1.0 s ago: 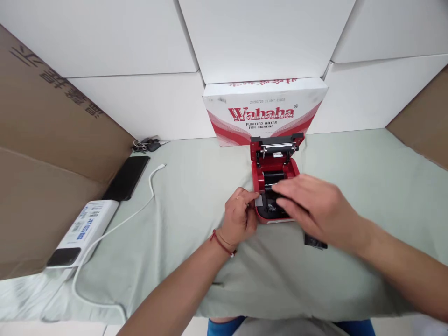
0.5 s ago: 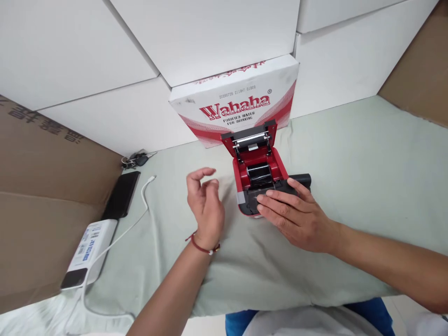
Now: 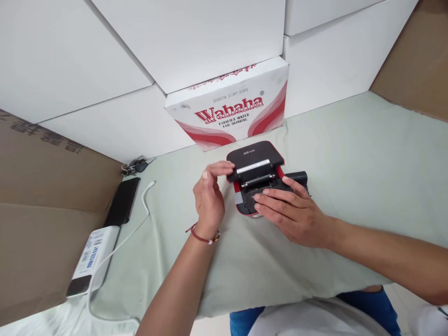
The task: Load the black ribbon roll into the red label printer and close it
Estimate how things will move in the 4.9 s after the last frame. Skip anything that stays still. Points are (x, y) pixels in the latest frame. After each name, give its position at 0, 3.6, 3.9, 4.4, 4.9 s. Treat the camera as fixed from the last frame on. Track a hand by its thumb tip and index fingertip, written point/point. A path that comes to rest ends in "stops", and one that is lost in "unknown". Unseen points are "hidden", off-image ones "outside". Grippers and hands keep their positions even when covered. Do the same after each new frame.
black ribbon roll: (298, 179) (278, 160) (258, 172) (250, 176) (259, 196)
left hand: (201, 171)/(230, 173) (239, 196)/(235, 162) (239, 196)/(235, 161) (240, 195)/(235, 161) (224, 179)/(217, 149)
right hand: (273, 212)/(254, 208) (300, 152)/(303, 146) (259, 169)/(257, 169) (260, 222)/(250, 211) (274, 221)/(263, 225)

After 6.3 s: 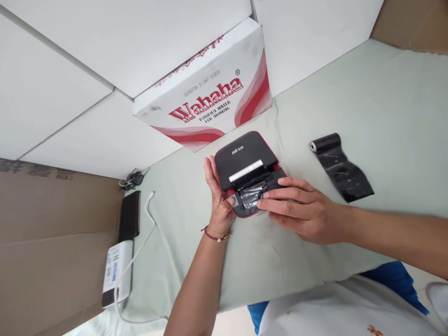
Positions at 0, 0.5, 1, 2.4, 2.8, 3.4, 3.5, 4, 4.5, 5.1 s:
black ribbon roll: (326, 145) (326, 145) (326, 145) (260, 183) (254, 177) (246, 167) (246, 167) (246, 167) (246, 167) (243, 173)
black ribbon roll: (252, 194) (249, 174) (247, 171) (287, 161) stops
left hand: (234, 199)/(207, 160) (231, 197)/(211, 157) (223, 187)/(217, 156) (211, 177)/(223, 160) (210, 177)/(224, 160) (179, 167)/(193, 145) (168, 163)/(195, 143) (202, 200)/(230, 188) (231, 196)/(206, 165) (229, 197)/(209, 161)
right hand: (273, 214)/(261, 220) (259, 174)/(252, 179) (258, 168)/(254, 166) (255, 172)/(251, 172) unknown

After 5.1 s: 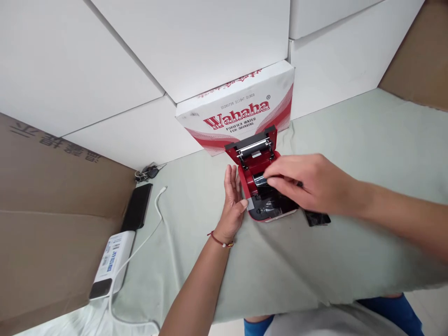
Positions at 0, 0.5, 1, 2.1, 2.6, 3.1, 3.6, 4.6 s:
black ribbon roll: (263, 180) (267, 176) hidden (331, 173) stops
black ribbon roll: (316, 215) (316, 215) (316, 215) (264, 179) stops
left hand: (247, 201)/(230, 165) (231, 187)/(227, 166) (241, 197)/(237, 201) (243, 194)/(245, 197) (238, 189)/(239, 191) (205, 165)/(229, 159) (237, 196)/(250, 188) (253, 204)/(228, 164)
right hand: (270, 185)/(265, 186) (275, 177)/(270, 176) unknown

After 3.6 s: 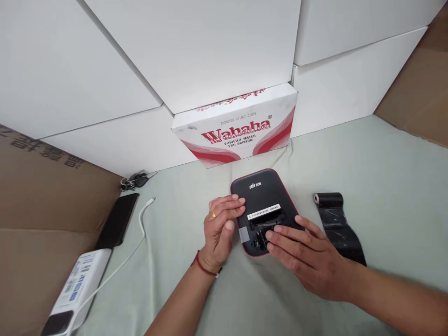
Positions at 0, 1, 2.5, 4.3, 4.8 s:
red and black label printer: (263, 209) (264, 209) (263, 204) (257, 197) (260, 199)
black ribbon roll: (329, 200) (329, 200) hidden (263, 220) (264, 205)
black ribbon roll: (266, 233) (266, 233) (319, 198) hidden (303, 209)
left hand: (230, 223)/(246, 212) (247, 232)/(223, 181) (247, 227)/(235, 182) (243, 234)/(243, 191) (241, 228)/(237, 188)
right hand: (295, 255)/(267, 251) (291, 254)/(266, 248) (314, 199)/(314, 195) (251, 211)/(252, 208) (278, 254)/(264, 252)

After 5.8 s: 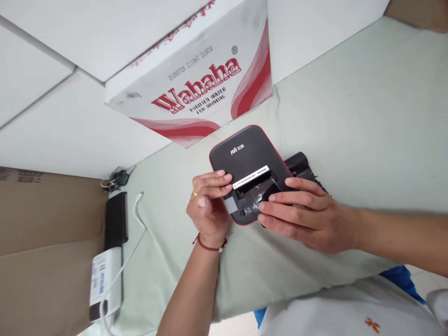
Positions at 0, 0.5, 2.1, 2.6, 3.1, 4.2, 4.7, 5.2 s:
black ribbon roll: (259, 194) (259, 194) (341, 150) (338, 151) stops
black ribbon roll: (297, 163) (297, 163) (297, 163) (329, 178) (246, 166) (255, 197) stops
left hand: (196, 200)/(232, 193) (234, 204)/(206, 162) (233, 201)/(218, 156) (233, 200)/(218, 157) (235, 202)/(219, 156) (191, 174)/(193, 150) (181, 186)/(221, 183) (231, 197)/(229, 190)
right hand: (276, 224)/(259, 224) (278, 222)/(258, 223) (316, 141)/(319, 148) (306, 139)/(307, 156) (251, 162)/(245, 163) (282, 221)/(258, 222) stops

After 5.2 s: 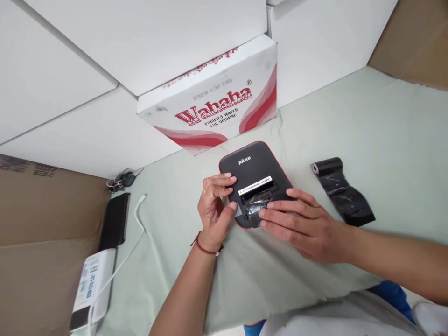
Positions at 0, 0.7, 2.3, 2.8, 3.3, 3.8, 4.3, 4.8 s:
black ribbon roll: (328, 168) (328, 168) (328, 168) (328, 183) (260, 183) (248, 181) (252, 178) (252, 178)
left hand: (237, 202)/(235, 196) (240, 208)/(210, 163) (231, 202)/(219, 162) (232, 200)/(224, 163) (233, 200)/(223, 163) (232, 201)/(219, 161) (198, 182)/(204, 153) (215, 201)/(235, 189)
right hand: (283, 227)/(261, 227) (287, 227)/(262, 229) (314, 171)/(301, 161) (308, 186)/(294, 170) (248, 173)/(244, 175) (274, 219)/(256, 210) (284, 225)/(260, 226) (287, 227)/(264, 227)

